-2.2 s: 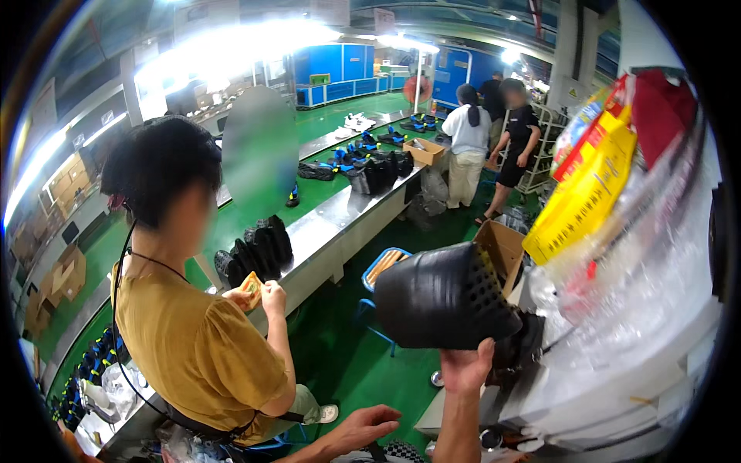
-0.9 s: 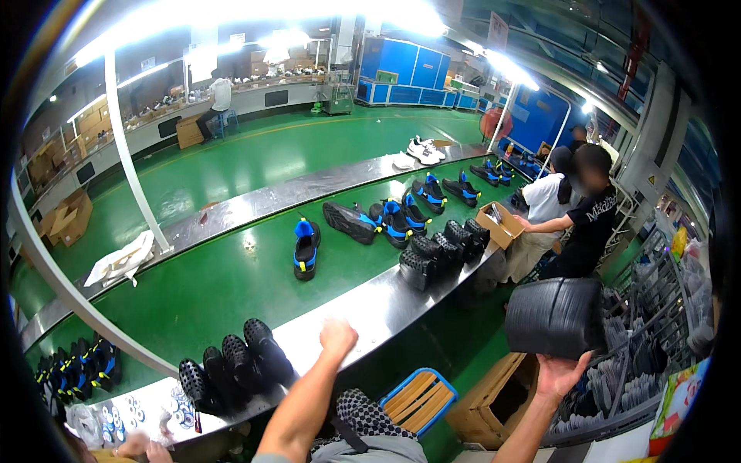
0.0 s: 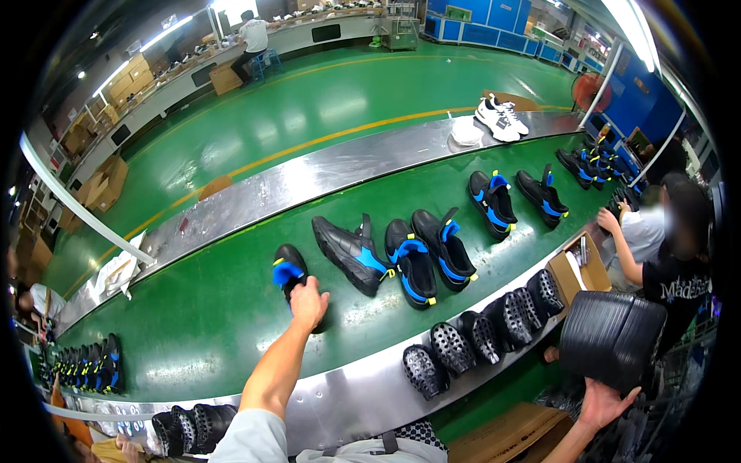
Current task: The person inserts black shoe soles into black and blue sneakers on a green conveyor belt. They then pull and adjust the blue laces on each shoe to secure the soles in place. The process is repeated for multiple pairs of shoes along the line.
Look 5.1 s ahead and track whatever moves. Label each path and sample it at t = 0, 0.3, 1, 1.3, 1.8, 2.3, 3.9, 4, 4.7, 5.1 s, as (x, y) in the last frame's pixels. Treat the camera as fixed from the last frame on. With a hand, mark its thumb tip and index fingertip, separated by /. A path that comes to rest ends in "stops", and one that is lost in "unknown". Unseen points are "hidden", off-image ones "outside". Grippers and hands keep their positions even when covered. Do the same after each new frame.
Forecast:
tall stack of black perforated shoe inserts: (611, 338) (601, 328) (578, 307) (552, 300) (557, 299) (552, 301) (552, 293) stops
black and blue sneaker: (295, 281) (313, 269) (371, 245) (364, 243) (364, 243) (364, 243) (364, 243) (364, 243) (351, 239) (360, 244)
black and blue sneaker: (351, 255) (351, 255) (351, 255) (351, 255) (351, 255) (351, 255) (351, 255) (351, 255) (391, 249) (405, 252)
black and blue sneaker: (410, 263) (410, 263) (410, 263) (410, 263) (410, 263) (410, 263) (410, 263) (410, 263) (440, 252) (469, 225)
black and blue sneaker: (445, 248) (445, 248) (445, 248) (445, 248) (445, 248) (445, 248) (445, 248) (445, 248) (461, 220) (486, 198)
left hand: (322, 299)/(315, 284) (346, 259)/(324, 255) (374, 258)/(369, 248) (428, 283)/(429, 274) (473, 299)/(475, 290) (522, 293)/(539, 278) (415, 302)/(418, 287) (403, 305)/(406, 289) (372, 268)/(363, 259) (382, 288)/(380, 277)
right hand: (639, 383)/(628, 360) (634, 367)/(622, 349) (597, 352)/(599, 328) (562, 336)/(570, 318) (571, 336)/(573, 316) (562, 345)/(570, 328) (546, 324)/(557, 310) (528, 311)/(533, 295) (456, 250)/(464, 246) (483, 217)/(489, 200)

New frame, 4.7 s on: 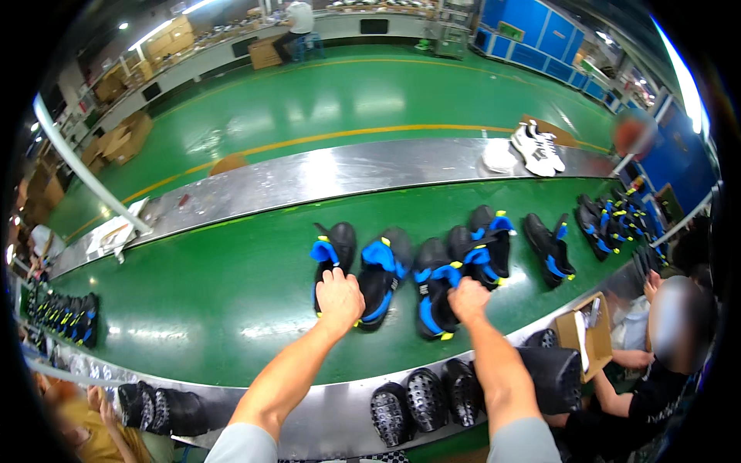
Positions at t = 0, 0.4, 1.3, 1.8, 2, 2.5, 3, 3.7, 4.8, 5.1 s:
black and blue sneaker: (333, 260) (343, 268) hidden hidden hidden hidden hidden hidden hidden (282, 293)
black and blue sneaker: (381, 275) (393, 284) hidden hidden hidden hidden hidden hidden hidden (321, 301)
black and blue sneaker: (435, 289) (473, 268) hidden hidden hidden hidden hidden hidden hidden hidden
black and blue sneaker: (468, 259) (501, 240) hidden hidden hidden hidden hidden hidden hidden hidden
left hand: (354, 294)/(347, 282) (361, 317)/(362, 304) outside outside outside outside outside outside unknown
right hand: (454, 291)/(465, 288) (493, 261)/(504, 242) outside outside outside outside outside outside outside outside

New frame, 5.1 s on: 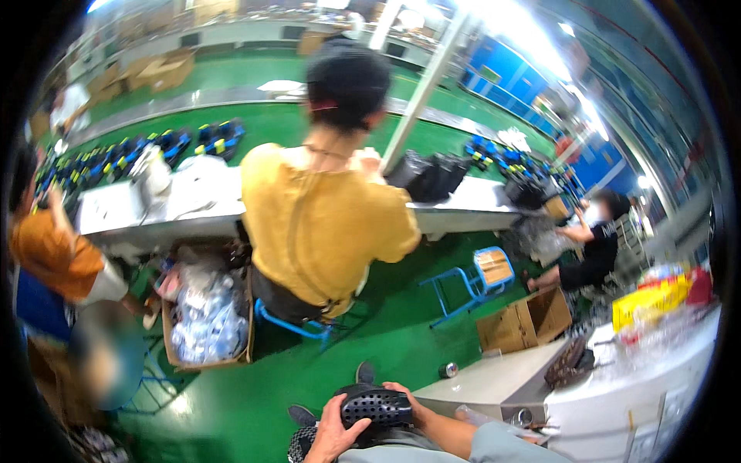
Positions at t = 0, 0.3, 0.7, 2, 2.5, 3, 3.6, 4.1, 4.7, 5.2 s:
stack of black perforated shoe inserts: (376, 409) (435, 369) (467, 295) (528, 177) (543, 153) (579, 161) (558, 193) (560, 192) (546, 194) (541, 202)
left hand: (367, 423)/(341, 396) (434, 373)/(423, 345) (476, 289)/(463, 266) (533, 165)/(525, 158) (550, 146)/(536, 137) (580, 149)/(577, 146) (564, 182)/(559, 183) (565, 181)/(560, 181) (561, 197)/(565, 194) (553, 195)/(557, 193)
right hand: (388, 384)/(380, 385) (437, 364)/(427, 360) (461, 297)/(453, 291) (533, 193)/(528, 190) (546, 163)/(540, 163) (582, 174)/(578, 171) (558, 206)/(555, 203) (558, 204)/(555, 201) (556, 201)/(548, 199) (549, 208)/(544, 209)

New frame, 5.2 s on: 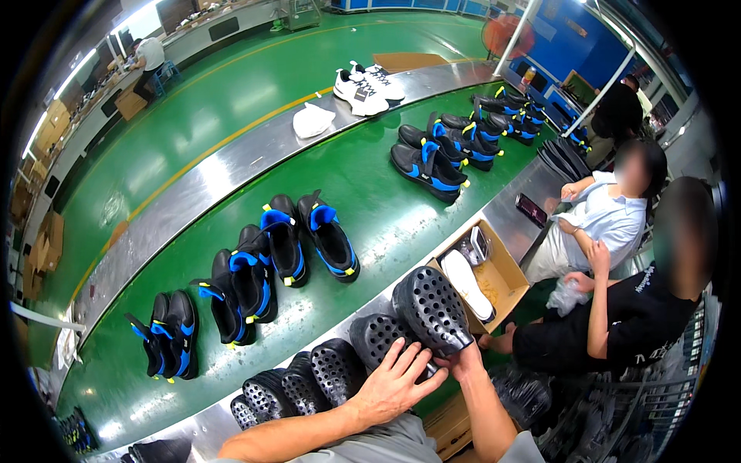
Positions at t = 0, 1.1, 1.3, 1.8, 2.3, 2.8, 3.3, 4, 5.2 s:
stack of black perforated shoe inserts: (432, 310) (436, 309) (432, 306) (416, 294) stops
black and blue sneaker: (155, 338) (155, 338) (155, 338) (155, 338) (155, 338) (149, 336) (160, 340) (193, 324) (201, 325)
black and blue sneaker: (182, 335) (182, 335) (182, 335) (182, 335) (182, 335) (167, 341) (177, 335) (177, 318) (177, 318)
black and blue sneaker: (228, 299) (228, 299) (228, 299) (228, 299) (228, 299) (223, 300) (243, 293) (278, 261) (278, 261)
black and blue sneaker: (255, 275) (255, 275) (255, 275) (255, 275) (255, 275) (244, 266) (259, 258) (301, 233) (301, 233)
left hand: (419, 388)/(441, 373) (394, 301)/(415, 283) (391, 293)/(406, 273) (350, 343)/(346, 323) (237, 351)/(234, 331) (180, 382)/(171, 358) (198, 381)/(190, 373) (213, 338)/(198, 324) (182, 328)/(178, 319)
right hand: (458, 325)/(443, 324) (447, 343)/(471, 304) (442, 342)/(468, 301) (472, 334)/(501, 290) (258, 354)/(255, 336) (237, 317)/(253, 292) (269, 292)/(275, 283) (267, 275)/(271, 253) (251, 317)/(258, 293)

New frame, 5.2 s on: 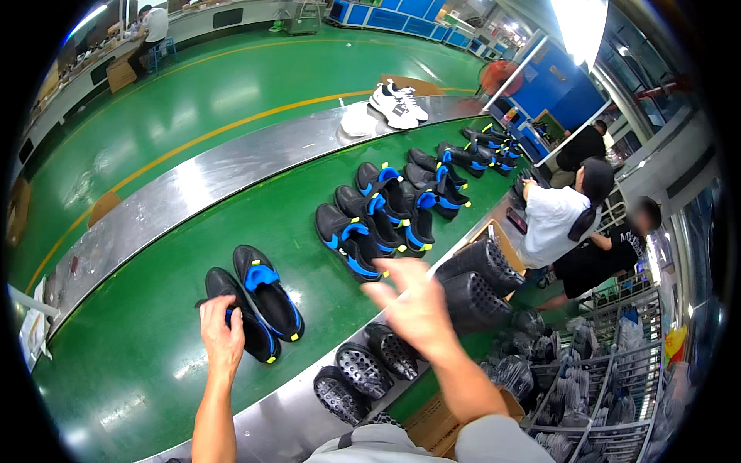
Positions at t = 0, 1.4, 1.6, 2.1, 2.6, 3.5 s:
black and blue sneaker: (269, 292) (269, 292) (258, 301) (257, 301) (258, 300) (252, 291)
left hand: (235, 313)/(231, 301) (317, 345)/(321, 337) (266, 303)/(245, 272) (255, 288)/(251, 285) (268, 316)/(240, 274) (245, 357)/(232, 344)
right hand: (373, 287)/(382, 264) (528, 280)/(536, 268) (499, 269)/(500, 258) (275, 315)/(291, 308) (279, 313)/(286, 293) (518, 282)/(519, 290)

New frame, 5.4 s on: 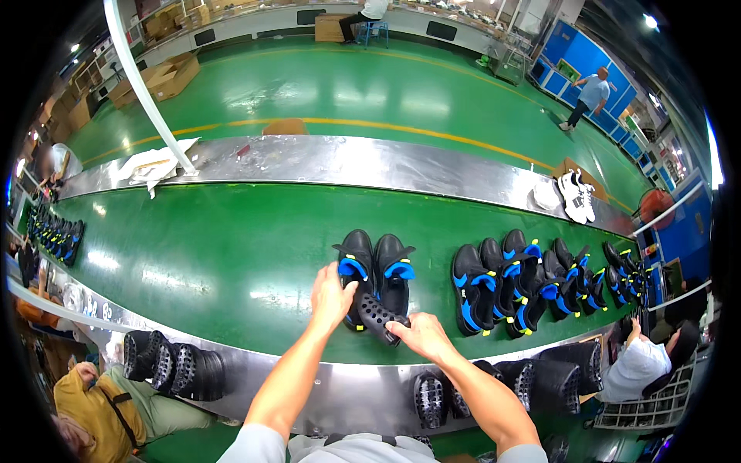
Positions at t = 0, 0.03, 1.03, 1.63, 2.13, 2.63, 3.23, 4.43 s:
black and blue sneaker: (355, 273) (354, 274) (351, 280) (353, 288) (350, 287) (341, 290) (337, 317) (337, 373)
single black perforated shoe insert: (380, 318) (376, 316) (351, 292) hidden hidden hidden hidden hidden
left hand: (357, 288)/(339, 270) (356, 281)/(340, 262) (351, 298)/(338, 269) (328, 302)/(327, 283) (348, 304)/(354, 291) (338, 328)/(342, 317) (300, 337)/(308, 311) (298, 359)/(326, 342)
right hand: (394, 329)/(411, 336) (389, 325)/(406, 331) (358, 300)/(370, 282) (361, 303)/(347, 291) (368, 267)/(369, 278) (366, 271)/(365, 278) (330, 314)/(340, 315) (322, 376)/(340, 377)

